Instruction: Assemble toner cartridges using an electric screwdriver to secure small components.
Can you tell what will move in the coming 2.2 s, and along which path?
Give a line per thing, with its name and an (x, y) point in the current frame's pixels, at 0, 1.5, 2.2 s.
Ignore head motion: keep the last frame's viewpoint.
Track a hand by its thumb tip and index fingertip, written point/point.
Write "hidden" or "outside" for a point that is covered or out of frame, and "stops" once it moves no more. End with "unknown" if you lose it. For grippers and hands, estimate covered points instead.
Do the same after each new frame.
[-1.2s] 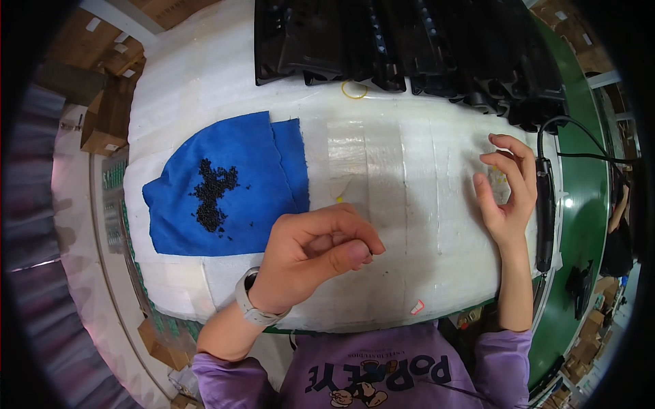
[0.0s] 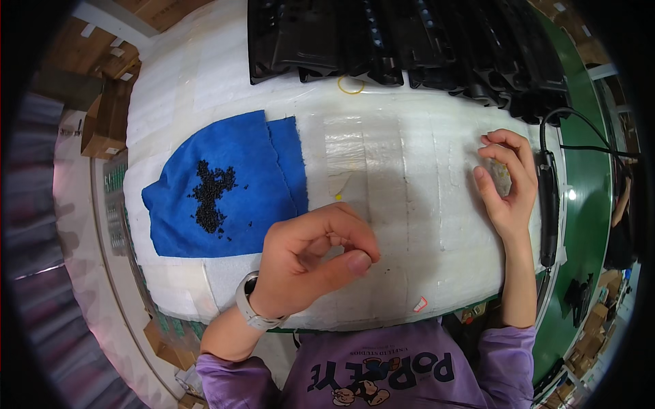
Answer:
black plastic toner cartridge: (285, 37) (285, 37) (287, 7)
left hand: (365, 260)/(374, 249) (355, 257)/(368, 254) (315, 32)/(278, 37)

